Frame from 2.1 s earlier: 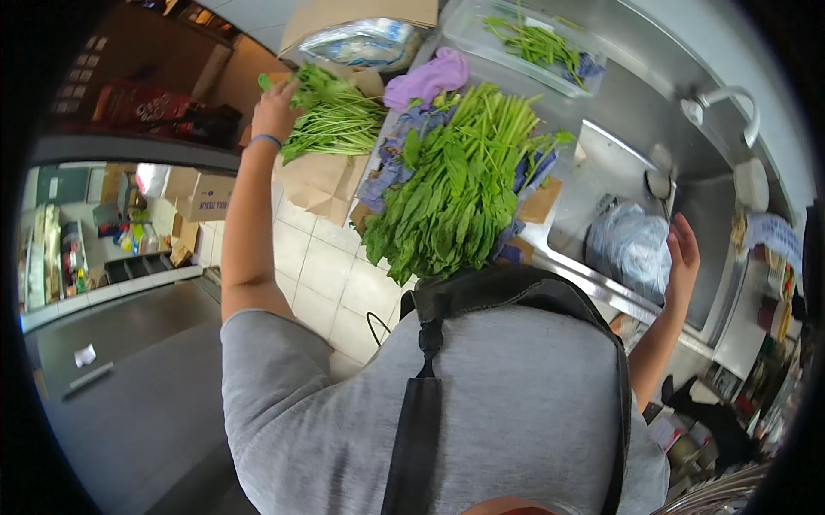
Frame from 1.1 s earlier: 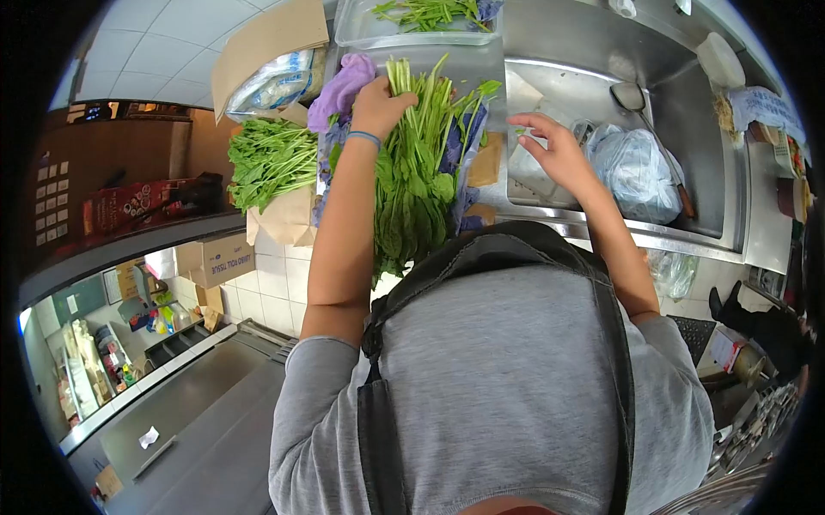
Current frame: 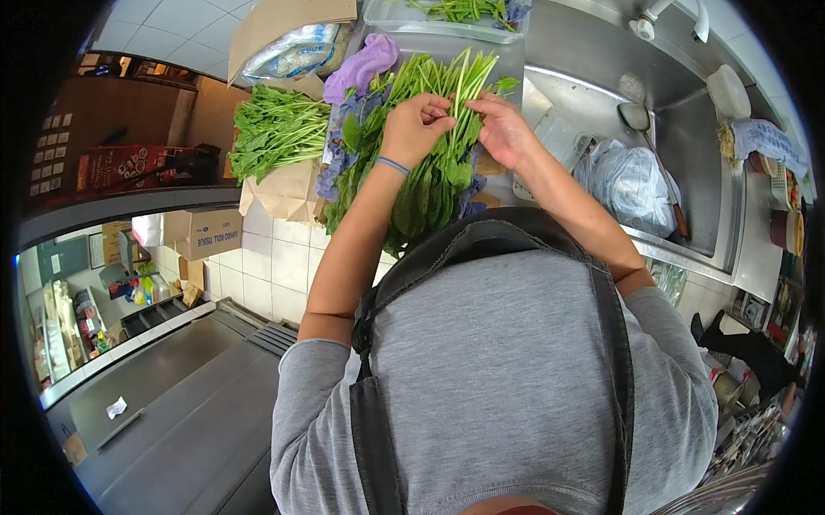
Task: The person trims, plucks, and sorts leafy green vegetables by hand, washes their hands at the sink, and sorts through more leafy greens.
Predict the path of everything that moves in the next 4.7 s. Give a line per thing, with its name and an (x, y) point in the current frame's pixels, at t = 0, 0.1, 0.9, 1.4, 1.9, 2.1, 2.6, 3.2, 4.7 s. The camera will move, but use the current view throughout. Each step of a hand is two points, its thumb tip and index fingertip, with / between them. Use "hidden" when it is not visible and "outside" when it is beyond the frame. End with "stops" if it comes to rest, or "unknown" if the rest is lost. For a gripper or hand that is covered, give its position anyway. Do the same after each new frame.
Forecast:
bunch of long-stemmed leafy greens: (459, 129) (462, 132) (478, 122) (475, 125) (435, 124) (440, 120) (443, 122) (405, 86) (244, 120)
left hand: (450, 120)/(447, 108) (455, 127)/(454, 114) (422, 122)/(427, 100) (491, 135)/(462, 88) (440, 96)/(440, 87) (447, 99)/(446, 85) (465, 105)/(448, 83) (398, 48)/(398, 41) (156, 108)/(159, 79)
right hand: (470, 100)/(465, 93) (461, 102)/(462, 95) (493, 85)/(484, 74) (476, 90)/(467, 71) (504, 100)/(513, 86) (480, 81)/(466, 74) (439, 87)/(434, 75) (467, 101)/(448, 85) (466, 107)/(453, 102)

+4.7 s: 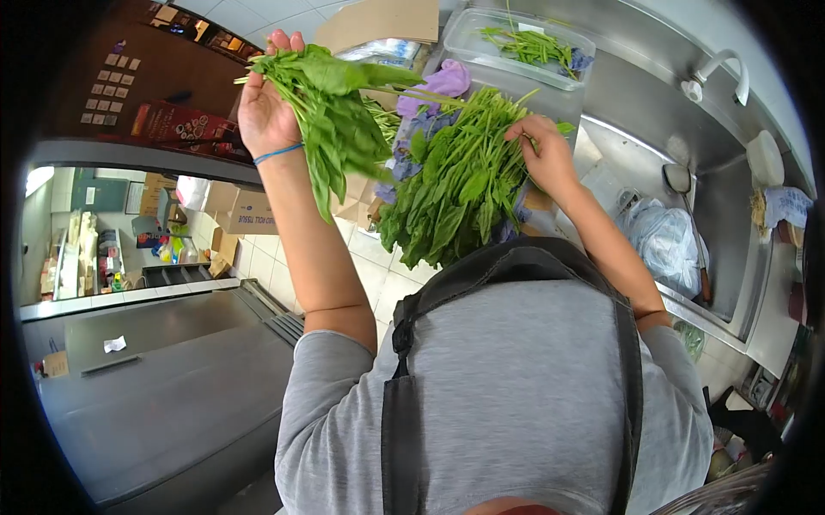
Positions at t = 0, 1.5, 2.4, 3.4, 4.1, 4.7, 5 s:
bunch of long-stemmed leafy greens: (325, 109) (314, 169) (371, 172) (427, 166) (426, 164) (426, 162) (415, 153)
single leafy green stalk: hidden (402, 115) (412, 134) (463, 126) (458, 146) (467, 123) (460, 99)
left hand: (255, 71)/(267, 46) (270, 108)/(278, 110) (369, 118)/(399, 125) (442, 128)/(457, 130) (447, 115)/(460, 118) (440, 116)/(449, 115) (414, 106)/(436, 100)
right hand: (526, 142)/(515, 135) (465, 73)/(436, 70) (421, 86)/(410, 74) (495, 36)/(474, 38) (481, 128)/(476, 114) (486, 97)/(489, 98) (491, 45)/(481, 52)

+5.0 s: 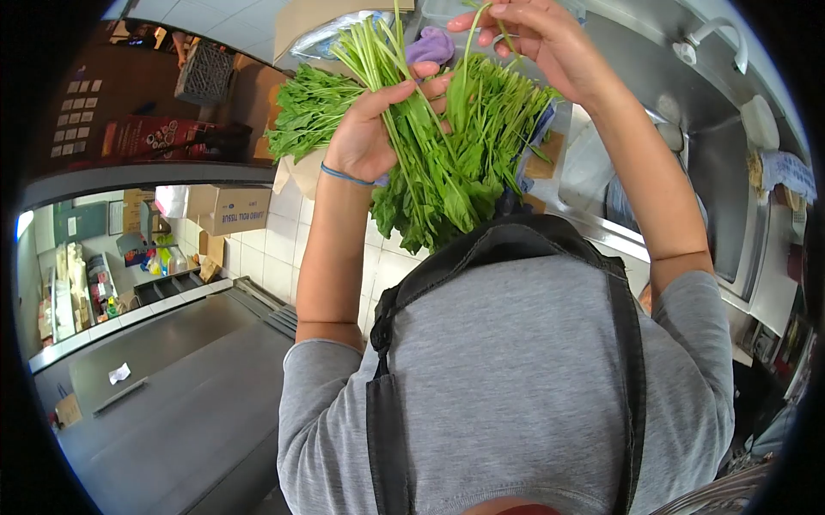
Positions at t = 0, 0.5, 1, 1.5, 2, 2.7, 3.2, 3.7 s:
bunch of long-stemmed leafy greens: (415, 131) (379, 136) (364, 125) (391, 125) (360, 130) (362, 128) (315, 149) (317, 148)
single leafy green stalk: (464, 67) (449, 61) (427, 74) (411, 101) (389, 116) (397, 104) hidden hidden
left hand: (409, 78)/(434, 69) (338, 87)/(364, 77) (330, 76)/(353, 74) (388, 72)/(411, 74) (314, 86)/(326, 74) (319, 87)/(336, 63) (241, 130)/(243, 118) (247, 133)/(252, 127)
right hand: (499, 6)/(487, 14) outside/(452, 5) (437, 17)/(421, 26) (402, 53)/(406, 45) (398, 92)/(399, 80) (399, 100)/(398, 101) outside (361, 127)/(351, 116)

